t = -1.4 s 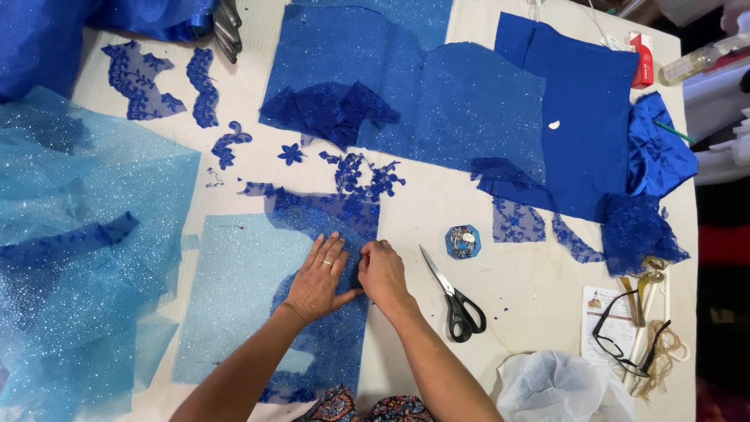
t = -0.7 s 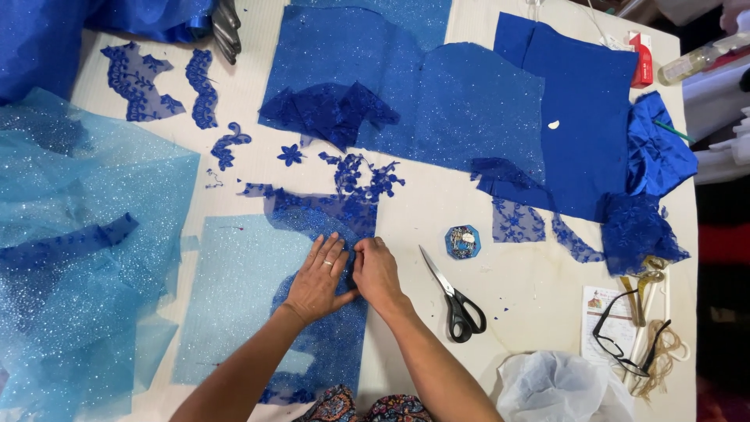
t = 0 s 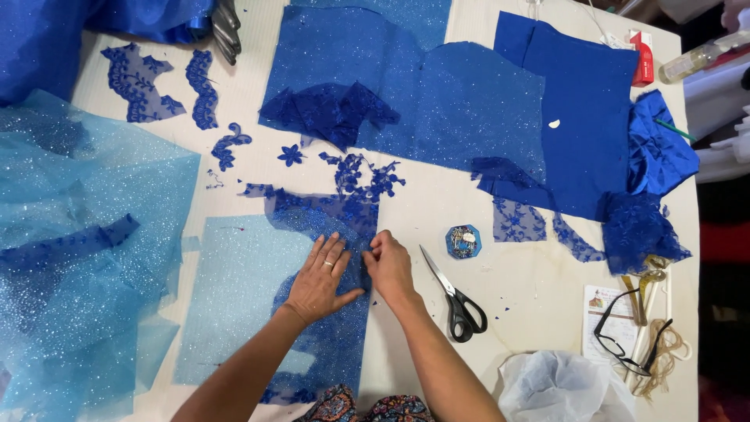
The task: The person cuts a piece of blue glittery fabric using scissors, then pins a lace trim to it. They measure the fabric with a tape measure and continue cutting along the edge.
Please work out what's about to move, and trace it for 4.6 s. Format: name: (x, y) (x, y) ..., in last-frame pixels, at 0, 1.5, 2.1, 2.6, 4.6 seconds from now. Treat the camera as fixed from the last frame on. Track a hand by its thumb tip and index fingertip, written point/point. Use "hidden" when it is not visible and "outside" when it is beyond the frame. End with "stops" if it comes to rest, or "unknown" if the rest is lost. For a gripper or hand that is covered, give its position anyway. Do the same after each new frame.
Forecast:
white plastic bag with blue scraps: (562, 389) (562, 389) (562, 389) (557, 397) (547, 352)
left hand: (365, 294)/(348, 255) (368, 381)/(378, 335) (361, 394)/(376, 349) (363, 390)/(375, 346) (541, 393)/(531, 405)
right hand: (364, 255)/(371, 250) (407, 394)/(408, 383) outside outside unknown

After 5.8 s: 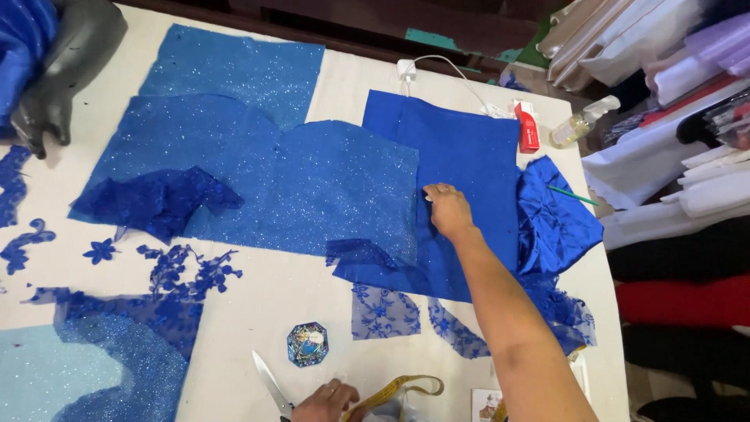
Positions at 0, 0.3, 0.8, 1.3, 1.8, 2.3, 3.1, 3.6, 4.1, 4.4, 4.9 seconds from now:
yellow tape measure: (398, 384) (407, 382) (408, 386) outside outside outside outside outside outside outside outside
small white tailor's chalk: (428, 197) (431, 200) (557, 307) hidden hidden hidden hidden hidden hidden hidden hidden
left hand: (368, 407)/(356, 402) (394, 402)/(375, 390) (385, 395)/(374, 383) outside outside outside outside outside outside outside outside
right hand: (442, 204)/(425, 189) (435, 203)/(430, 196) (560, 298)/(559, 295) (502, 405)/outside outside unknown

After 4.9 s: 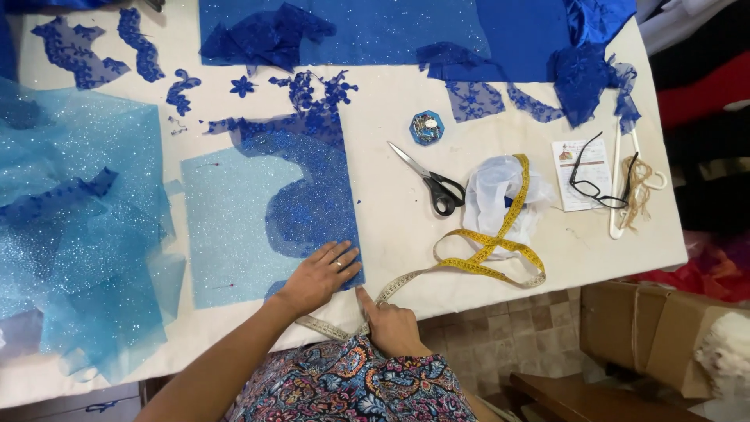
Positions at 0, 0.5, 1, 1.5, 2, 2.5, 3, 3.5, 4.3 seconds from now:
left hand: (333, 278)/(361, 266) (345, 277)/(362, 265) (341, 279)/(359, 269) (322, 290)/(333, 286) (352, 283)/(360, 275) (355, 290)/(358, 274) (336, 287)/(338, 264) (242, 301)/(243, 273) (208, 311)/(209, 287)
right hand: (372, 318)/(360, 288) (374, 320)/(357, 291) (374, 315)/(361, 285) (375, 315)/(366, 284) (375, 316)/(366, 284) (375, 317)/(366, 284) (372, 316)/(370, 300) (368, 293)/(366, 268) (374, 303)/(378, 310)

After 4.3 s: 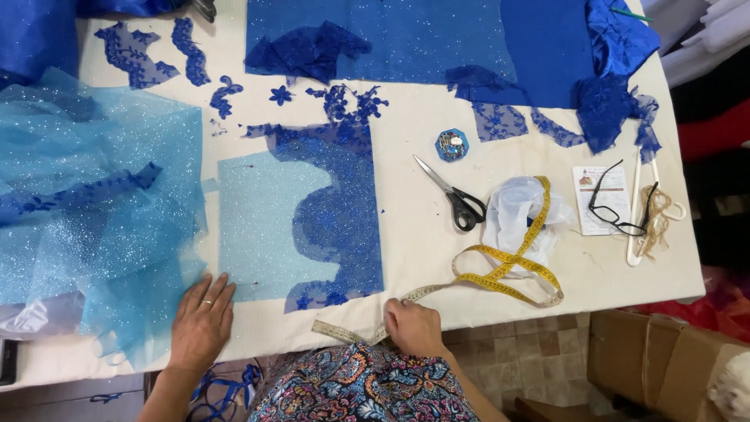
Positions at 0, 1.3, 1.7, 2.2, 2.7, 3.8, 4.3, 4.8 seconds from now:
black-handled scissors: (454, 195) (447, 188) (418, 335) (403, 341) (402, 343) (380, 318) (382, 326) (385, 329)
yellow tape measure: (506, 263) (504, 280) stops
left hand: (230, 306)/(233, 283) (253, 322)/(235, 293) (267, 326)/(249, 287) (270, 332)/(255, 291) stops
right hand: (390, 311)/(393, 318) (466, 210)/(474, 198) (431, 369)/(436, 362) (408, 378)/(422, 371) (407, 378)/(420, 369) (372, 347)/(390, 341) (375, 353)/(394, 350) (379, 354)/(398, 347)

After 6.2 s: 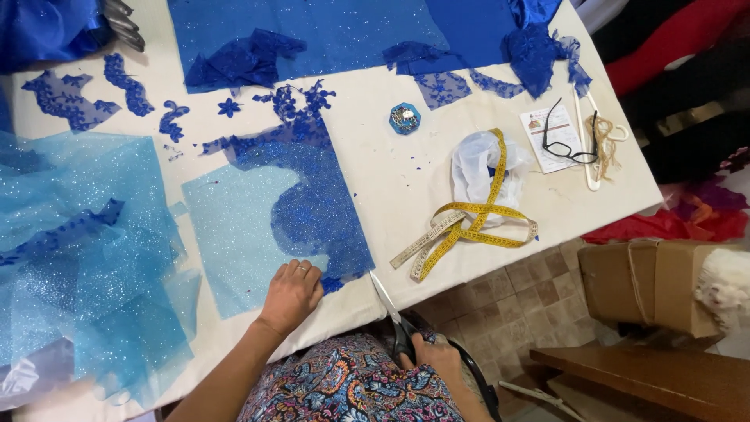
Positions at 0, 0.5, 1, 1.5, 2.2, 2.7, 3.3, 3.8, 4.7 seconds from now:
black-handled scissors: (396, 319) (359, 302) (365, 287) (382, 299) (406, 322) (385, 293) (383, 295) (385, 296) (387, 163)
left hand: (316, 281)/(316, 278) (316, 281)/(314, 281) (318, 282)/(316, 280) (317, 286)/(314, 282) (220, 323)/(222, 315) (234, 324)/(232, 306) (231, 303)/(202, 305) (216, 313)/(211, 310) (364, 306)/(362, 281)
right hand: (401, 353)/(420, 347) (365, 333)/(379, 319) (365, 321)/(383, 313) (380, 331)/(398, 319) (433, 350)/(430, 347) (392, 325)/(406, 310) (388, 326)/(403, 312) (391, 327)/(405, 313) (393, 186)/(419, 178)

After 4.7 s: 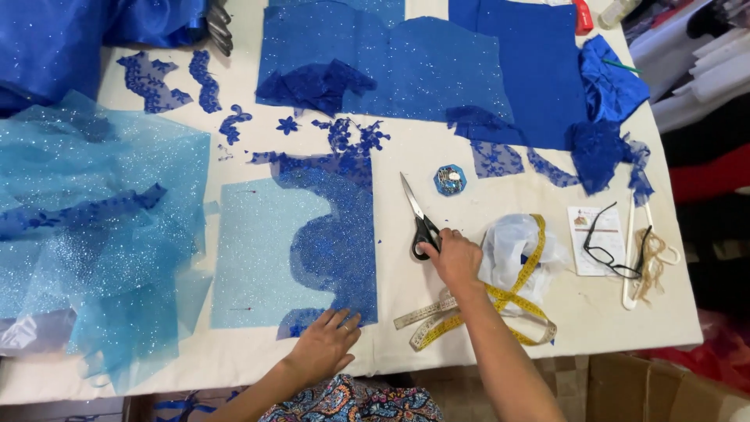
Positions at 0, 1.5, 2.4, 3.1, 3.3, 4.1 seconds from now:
yellow tape measure: (504, 300) (493, 299) (489, 312) stops
left hand: (355, 360)/(360, 332) (317, 201)/(315, 201) (320, 176)/(319, 176) stops
right hand: (419, 245)/(446, 244) (394, 369)/(393, 386) (376, 362)/(380, 376) (380, 360)/(382, 378) (380, 361)/(385, 377) (382, 358)/(389, 382)

